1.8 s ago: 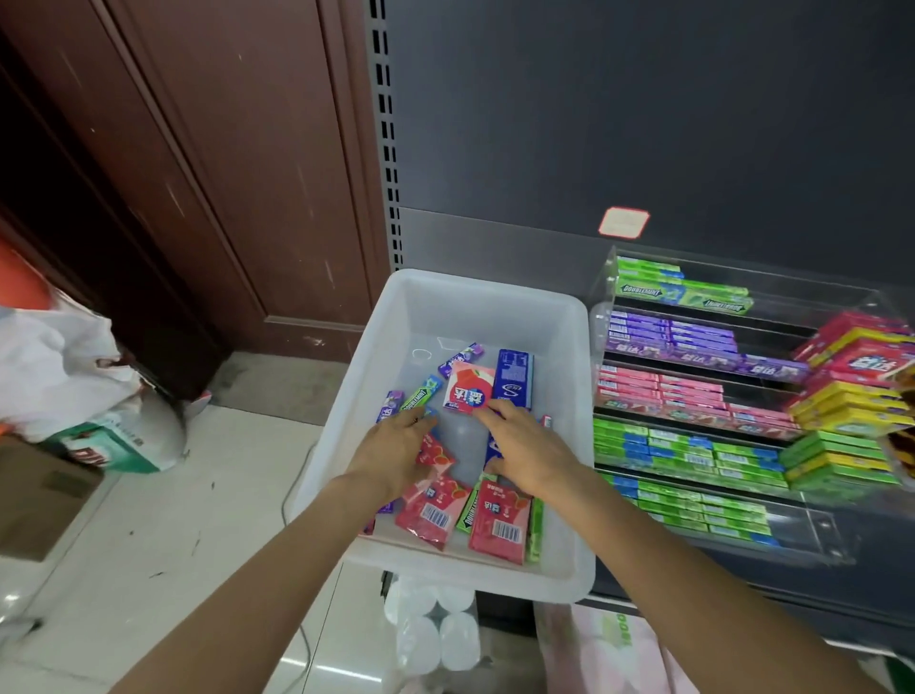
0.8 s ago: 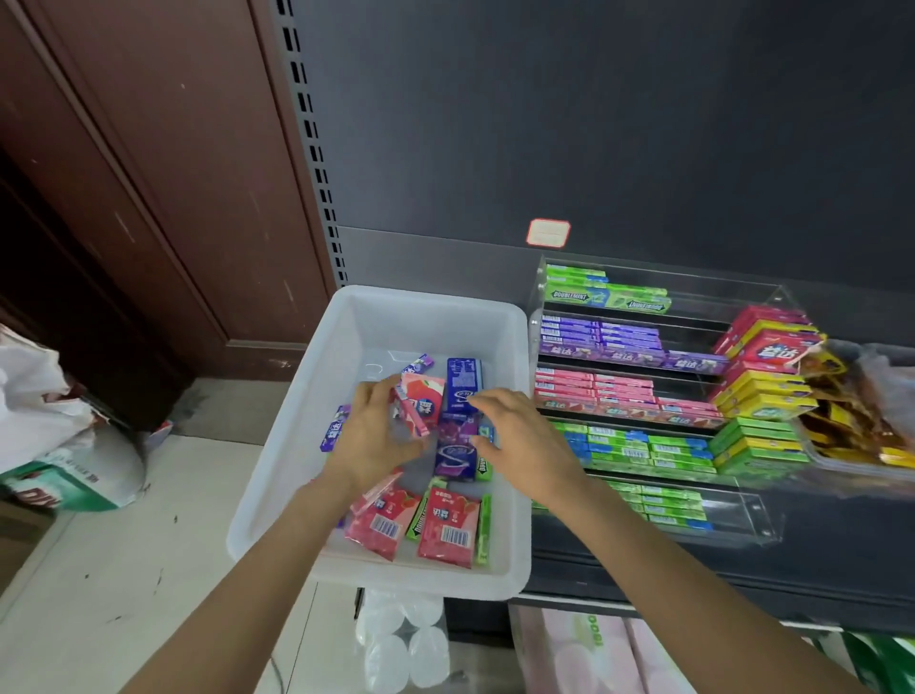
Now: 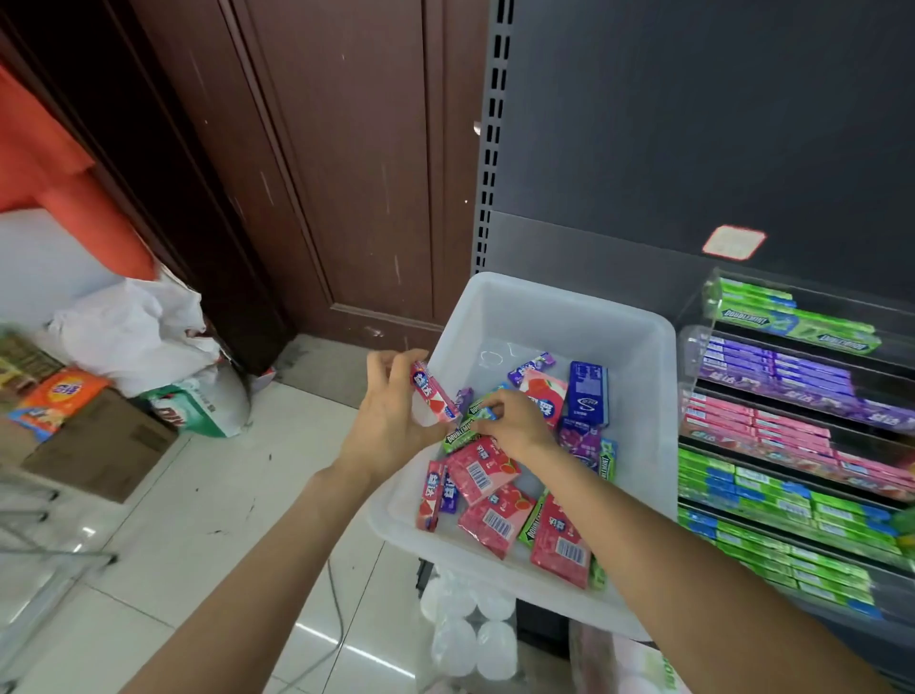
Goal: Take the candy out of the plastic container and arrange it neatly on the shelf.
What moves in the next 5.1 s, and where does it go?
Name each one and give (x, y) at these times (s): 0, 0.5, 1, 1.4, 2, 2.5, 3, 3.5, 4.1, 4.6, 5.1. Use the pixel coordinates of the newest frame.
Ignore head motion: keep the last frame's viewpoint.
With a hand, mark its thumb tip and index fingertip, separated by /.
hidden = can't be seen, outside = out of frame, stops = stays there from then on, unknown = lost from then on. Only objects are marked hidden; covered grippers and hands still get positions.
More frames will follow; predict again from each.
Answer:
pink gum stick: (433, 392) (528, 374) (828, 396) outside (890, 459) (887, 460) (884, 455) (867, 454) (881, 455) (872, 453) (872, 453)
green Doublemint gum stick: (469, 426) (586, 386) outside outside outside outside outside outside outside outside (834, 315)
left hand: (459, 420)/(428, 353) (532, 379)/(523, 363) (786, 398)/(804, 386) (897, 433)/(904, 424) (852, 452)/(873, 443) (855, 448)/(870, 430) (858, 449)/(866, 435) (829, 443)/(864, 438) (887, 445)/(884, 425) (822, 336)/(836, 300) (808, 325)/(818, 291)
right hand: (471, 418)/(479, 404) (578, 386)/(589, 379) outside outside outside outside outside outside outside outside (864, 314)/(832, 300)

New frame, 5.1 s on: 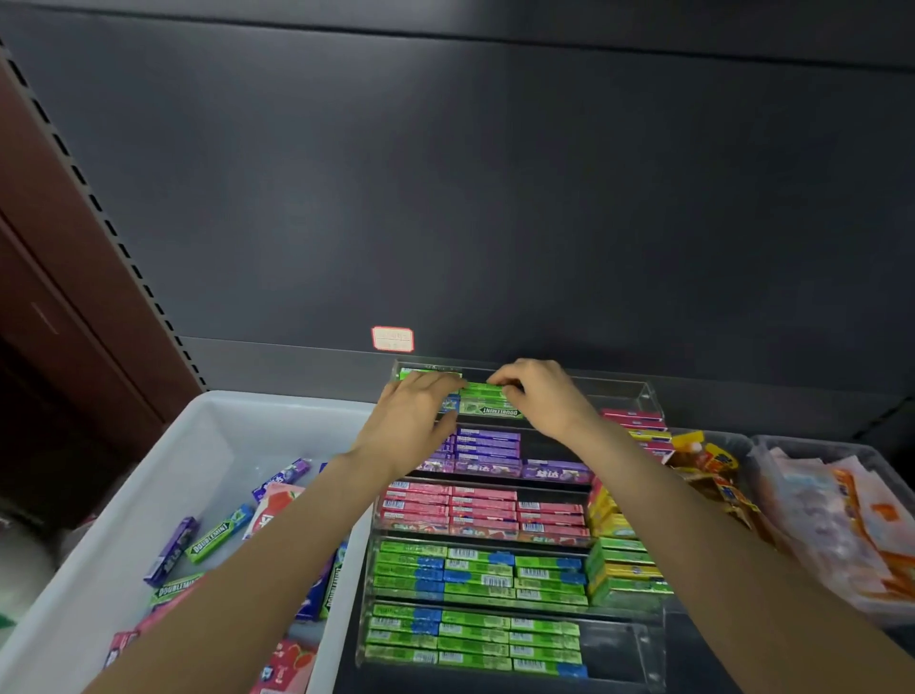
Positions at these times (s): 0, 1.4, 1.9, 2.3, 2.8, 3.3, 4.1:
green Doublemint gum stick: (220, 532) (220, 532) (234, 517) (221, 477) (217, 478) (327, 403) (503, 376)
purple gum stick: (282, 479) (282, 479) (282, 479) (275, 482) (273, 469) (401, 381) (584, 371)
left hand: (454, 405)/(465, 371) (197, 541)/(207, 513) (208, 532)/(222, 504) (204, 492)/(217, 459) (208, 493)/(210, 468) (320, 406)/(325, 397) (482, 363)/(502, 350)
right hand: (504, 384)/(487, 375) (250, 522)/(253, 483) (254, 548)/(267, 504) (280, 478)/(274, 449) (274, 468)/(277, 459) (390, 388)/(391, 370) (582, 375)/(579, 360)

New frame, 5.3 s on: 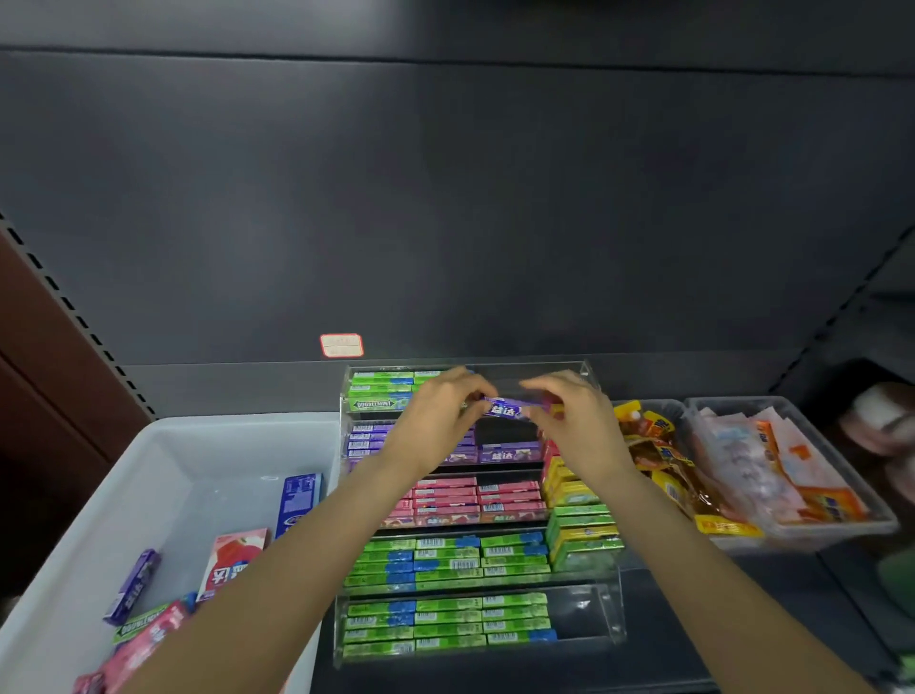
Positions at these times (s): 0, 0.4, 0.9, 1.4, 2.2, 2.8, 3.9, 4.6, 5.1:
purple gum stick: (505, 409) (514, 438) (519, 443) (521, 441) (505, 443) stops
purple gum stick: (131, 585) (131, 585) (131, 585) (131, 585) (131, 585) (131, 585) (81, 551) outside (93, 549)
pink gum stick: outside outside outside outside outside outside outside outside (133, 596)
left hand: (486, 398)/(493, 391) (490, 425)/(496, 417) (493, 434)/(504, 427) (499, 433)/(502, 420) (183, 551)/(197, 533) (185, 613)/(201, 561) (52, 574)/(77, 531) outside (68, 567)/(84, 520)
right hand: (527, 406)/(522, 379) (565, 419)/(561, 387) (572, 419)/(563, 386) (568, 421)/(565, 384) (261, 516)/(255, 498) (234, 618)/(236, 547) (172, 622)/(179, 562) outside/(77, 667) (145, 570)/(114, 550)

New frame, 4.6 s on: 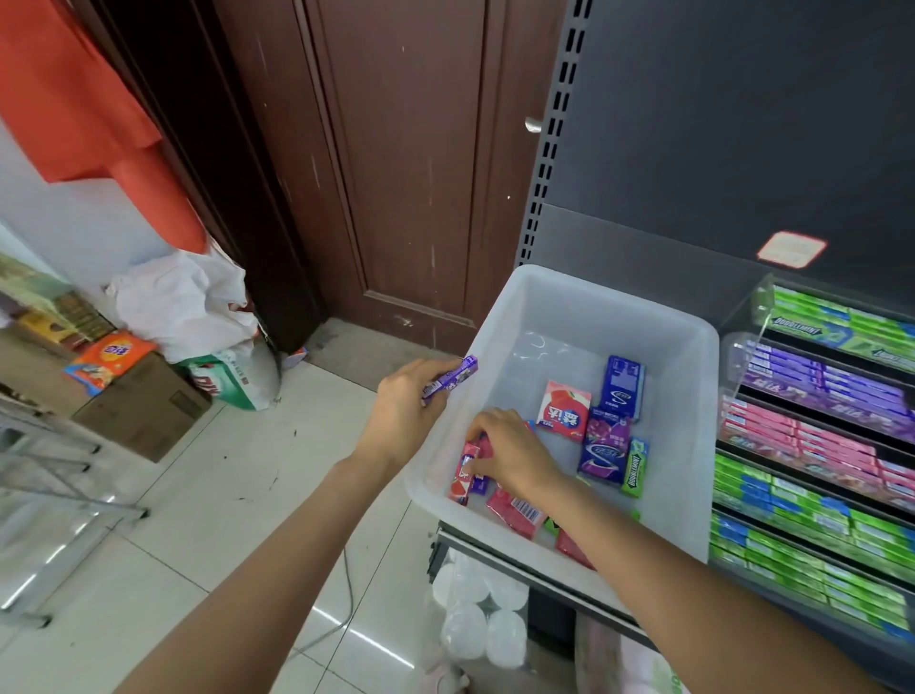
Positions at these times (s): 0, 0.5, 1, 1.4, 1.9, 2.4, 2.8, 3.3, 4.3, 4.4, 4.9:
purple gum stick: (449, 378) (533, 355) (844, 375) outside outside outside outside outside outside outside outside
pink gum stick: (466, 471) (577, 407) (914, 436) outside outside outside outside outside outside stops
left hand: (441, 387)/(459, 360) (524, 362)/(536, 329) (826, 383)/(840, 368) outside outside outside outside outside outside outside outside
right hand: (464, 460)/(467, 434) (573, 390)/(564, 364) outside outside outside outside outside outside outside outside outside

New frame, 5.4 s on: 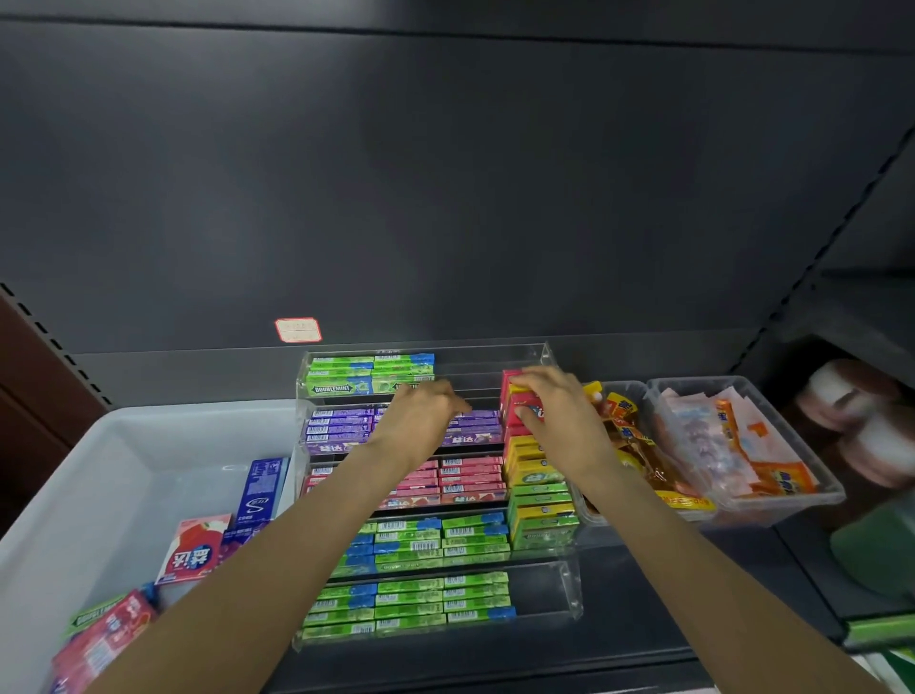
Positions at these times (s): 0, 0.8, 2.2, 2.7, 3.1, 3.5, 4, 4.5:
purple Stride gum pack: hidden hidden (228, 539) (191, 509) (157, 509) (175, 486) (389, 496) (481, 544)
blue Stride gum pack: (262, 492) (262, 492) (262, 492) (259, 484) (227, 485) (226, 481) (487, 521) (556, 560)
left hand: (434, 413)/(472, 390) (433, 425)/(459, 399) (169, 527)/(197, 512) (146, 521)/(155, 488) (95, 510)/(115, 491) (109, 507)/(128, 476) (350, 537)/(356, 498) (462, 567)/(466, 539)
right hand: (517, 404)/(511, 368) (476, 407)/(464, 379) (178, 538)/(212, 494) (224, 491)/(251, 463) (202, 480)/(212, 465) (182, 498)/(188, 460) (487, 551)/(494, 525) (571, 576)/(562, 537)

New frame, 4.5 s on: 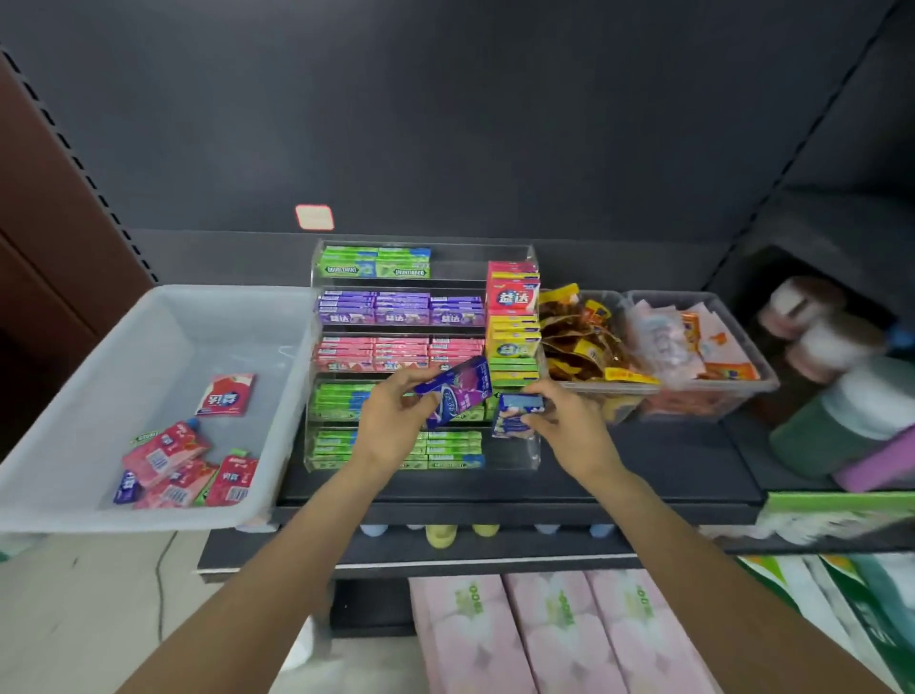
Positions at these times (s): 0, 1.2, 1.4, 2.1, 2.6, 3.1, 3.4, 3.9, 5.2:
purple Stride gum pack: (456, 391) (499, 424) (509, 423) (516, 442) stops
red and white Extra gum packet: (226, 395) (226, 395) (226, 395) (226, 395) (226, 395) (226, 395) (226, 395) (226, 395) (220, 360)
red and white Extra gum packet: (164, 454) (164, 454) (164, 454) (164, 454) (164, 454) (164, 454) (164, 454) (177, 437) (151, 356)
left hand: (437, 394)/(441, 371) (503, 406)/(503, 393) (525, 412)/(521, 388) (505, 429)/(512, 404) (502, 426)/(503, 401) (211, 420)/(217, 405) (92, 451)/(101, 417) (166, 469)/(176, 430) (118, 337)/(127, 333)
right hand: (526, 415)/(523, 388) (531, 428)/(530, 386) (526, 427)/(524, 405) (534, 434)/(532, 414) (525, 427)/(523, 400) (280, 415)/(270, 401) (156, 440)/(166, 417) (164, 430)/(184, 413) (209, 350)/(218, 353)

